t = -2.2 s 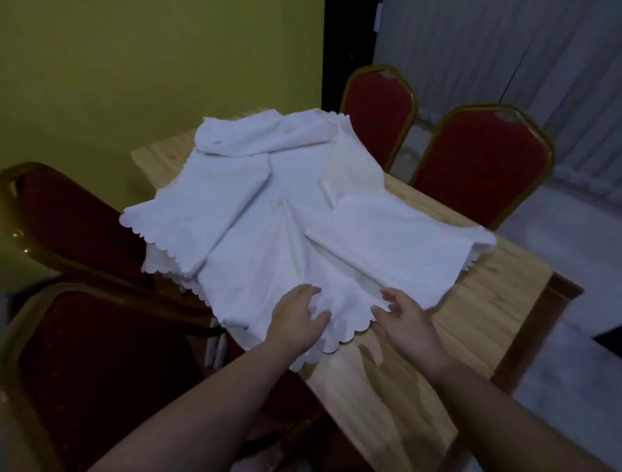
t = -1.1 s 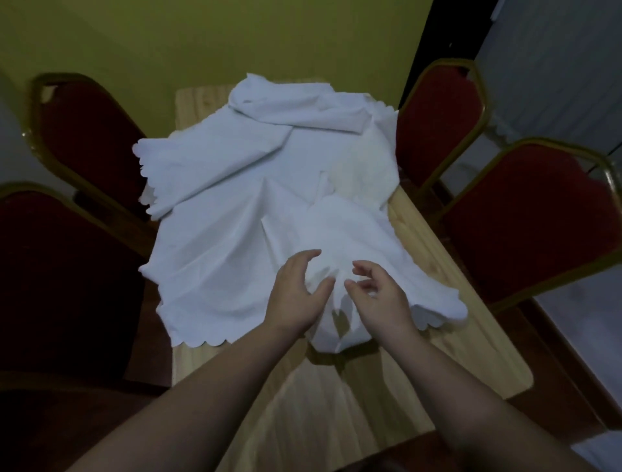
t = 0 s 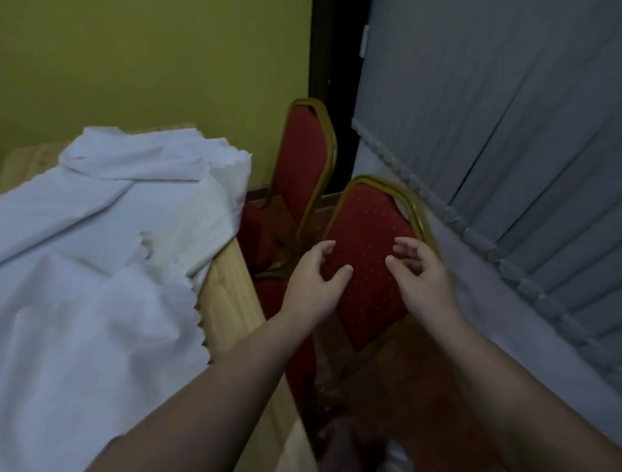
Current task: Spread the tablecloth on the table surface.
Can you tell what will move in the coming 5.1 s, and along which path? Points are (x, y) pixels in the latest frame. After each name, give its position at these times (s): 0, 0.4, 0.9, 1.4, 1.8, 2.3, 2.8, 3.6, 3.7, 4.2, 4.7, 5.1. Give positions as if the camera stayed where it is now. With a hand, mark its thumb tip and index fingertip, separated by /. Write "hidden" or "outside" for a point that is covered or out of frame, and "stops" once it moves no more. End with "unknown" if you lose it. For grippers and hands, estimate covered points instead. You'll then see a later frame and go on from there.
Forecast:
left hand: (351, 262)/(336, 238) (463, 163)/(440, 149) (393, 115)/(374, 106) (336, 104)/(318, 94) (288, 81)/(270, 78) (241, 82)/(225, 82) (215, 92)/(203, 97) (197, 126)/(188, 135) (195, 127)/(188, 139) (174, 132)/(171, 147) (176, 136)/(167, 150) (168, 113)/(167, 130)
right hand: (387, 255)/(391, 236) (515, 186)/(515, 172) (436, 130)/(435, 119) (349, 101)/(346, 91) (301, 69)/(294, 63) (248, 68)/(240, 64) (205, 80)/(196, 78) (186, 128)/(165, 132) (180, 129)/(166, 136) (102, 106)/(106, 112) (110, 115)/(108, 122) (156, 100)/(159, 107)

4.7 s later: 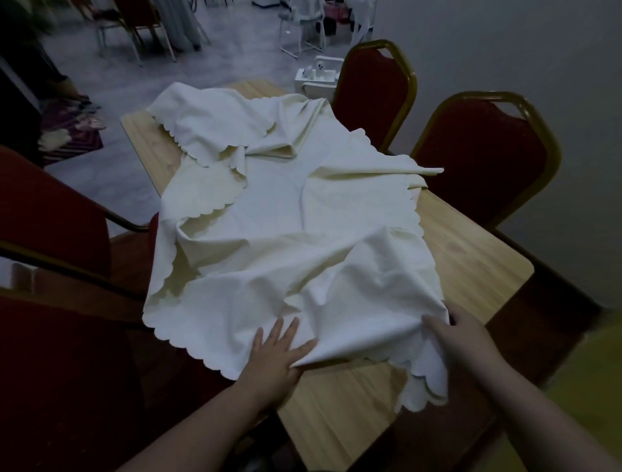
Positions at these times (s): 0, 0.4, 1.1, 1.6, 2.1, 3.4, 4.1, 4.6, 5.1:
white scalloped tablecloth: (287, 214) (287, 214) (287, 214) (285, 221) (283, 242) (288, 233) (288, 233) (287, 238) (299, 226)
left hand: (308, 361)/(316, 333) (290, 325)/(291, 311) (246, 274)/(244, 279) (231, 283)/(228, 314) (285, 430)/(265, 461) (283, 402)/(291, 359) (343, 313)/(329, 284) (362, 302)/(331, 278) (425, 223)/(394, 224)
right hand: (425, 314)/(421, 307) (335, 351)/(321, 339) (390, 324)/(446, 288) (454, 289)/(449, 286) (370, 419)/(410, 408) outside (439, 294)/(439, 280) (419, 259)/(416, 252) (437, 268)/(438, 270)

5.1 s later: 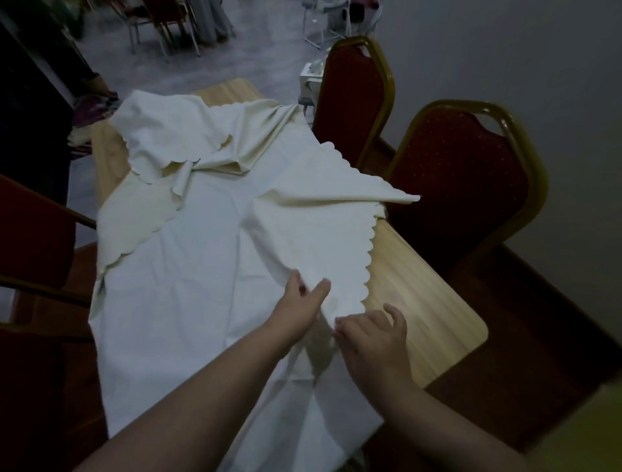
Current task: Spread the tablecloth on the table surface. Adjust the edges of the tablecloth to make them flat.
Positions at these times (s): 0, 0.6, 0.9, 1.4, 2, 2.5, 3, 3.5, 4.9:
white scalloped tablecloth: (233, 253) (233, 258) (236, 262) (234, 263) (249, 267) (231, 231) stops
left hand: (331, 279)/(311, 270) (268, 340)/(266, 319) (274, 365)/(274, 342) (295, 342)/(299, 331) (339, 387)/(345, 365) (358, 395)/(367, 358) (443, 292)/(433, 267) (552, 270)/(544, 244) (497, 68)/(486, 67)
right hand: (341, 334)/(341, 338) (340, 285)/(354, 262) (327, 304)/(350, 276) (395, 297)/(391, 314) (542, 394)/(566, 386) (462, 359)/(467, 342) (519, 285)/(520, 271) (587, 265)/(586, 256) (519, 54)/(513, 54)

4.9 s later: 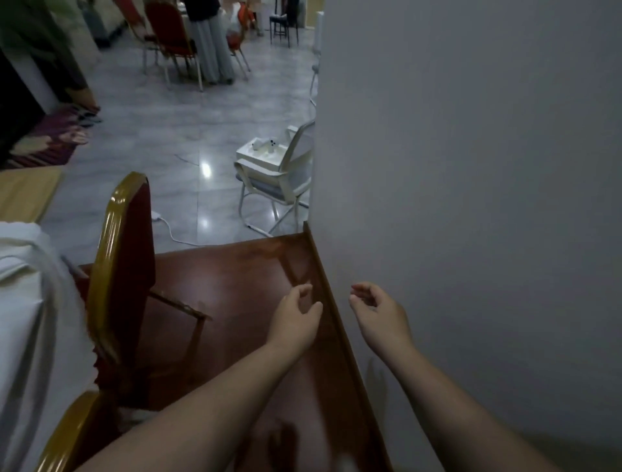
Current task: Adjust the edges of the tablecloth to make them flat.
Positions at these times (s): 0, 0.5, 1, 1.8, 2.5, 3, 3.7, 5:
white scalloped tablecloth: (34, 341) (34, 341) (34, 341) (34, 341) (34, 341) outside outside outside
left hand: (317, 302)/(311, 286) (257, 183)/(251, 180) (203, 129)/(196, 129) (34, 144)/(19, 151) outside outside (0, 186)/outside (27, 190)/(15, 195)
right hand: (351, 295)/(350, 287) (277, 175)/(274, 173) (213, 121)/(210, 121) (47, 123)/(39, 128) outside outside outside outside

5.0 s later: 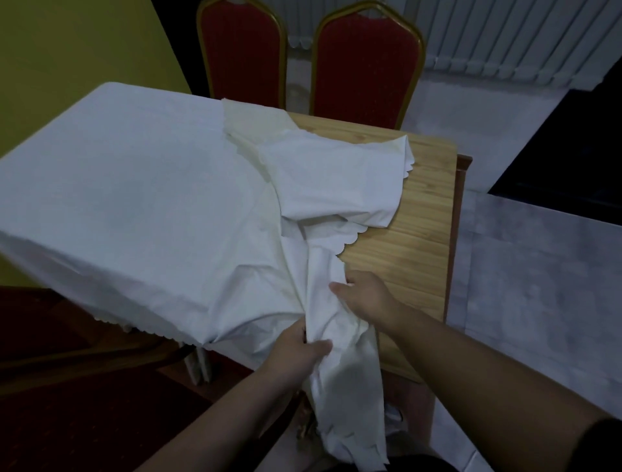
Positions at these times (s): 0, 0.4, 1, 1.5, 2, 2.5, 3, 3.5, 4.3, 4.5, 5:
white scalloped tablecloth: (224, 219) (239, 223) (244, 223) (250, 221) (256, 227) (254, 223) (254, 223) (242, 235) (301, 209) (304, 215) (254, 232)
left hand: (329, 340)/(331, 322) (371, 304)/(348, 280) (381, 332)/(377, 304) (370, 335)/(367, 323) (389, 372)/(395, 359) (381, 314)/(384, 301) (364, 219)/(319, 196) (374, 212)/(325, 204) (445, 184)/(426, 155) (445, 206)/(428, 179) (456, 218)/(441, 185)
right hand: (329, 279)/(333, 281) (478, 284)/(476, 303) (475, 377)/(475, 389) (430, 311)/(439, 319) (511, 333)/(509, 346) (496, 286)/(493, 279) (428, 166)/(414, 153) (382, 174)/(374, 171) (549, 148)/(541, 164) (559, 157)/(552, 175) (489, 189)/(487, 187)

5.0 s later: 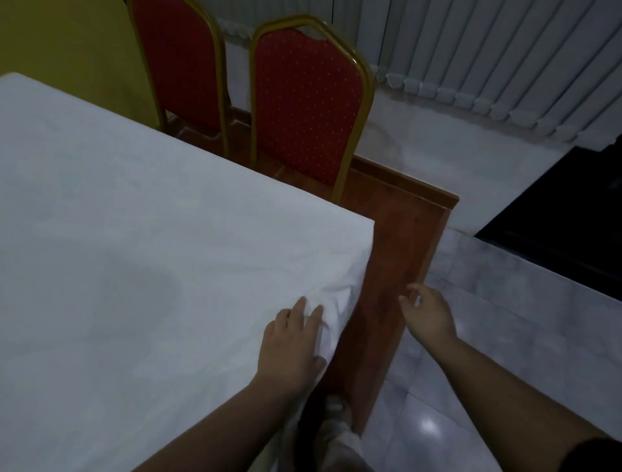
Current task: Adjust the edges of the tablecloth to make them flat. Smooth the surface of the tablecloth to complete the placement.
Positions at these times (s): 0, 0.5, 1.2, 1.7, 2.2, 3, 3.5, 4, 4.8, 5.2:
white scalloped tablecloth: (146, 282) (146, 282) (146, 282) (165, 274) (199, 257) (237, 251) (226, 244) (238, 239) (259, 225) (269, 199)
left hand: (324, 349)/(319, 296) (347, 328)/(337, 285) (375, 239)/(366, 213) (374, 240)/(364, 218) (375, 232)/(374, 232) (384, 226)/(377, 233) (385, 236)/(378, 239) (389, 230)/(382, 234) (384, 230)/(382, 232) (404, 183)/(403, 186)
right hand: (400, 297)/(405, 288) (420, 299)/(419, 295) (396, 255)/(389, 249) (373, 256)/(377, 258) (407, 265)/(408, 269) (464, 284)/(462, 288) (379, 250)/(372, 241) (408, 276)/(409, 282) (421, 271)/(429, 253) (484, 212)/(484, 209)

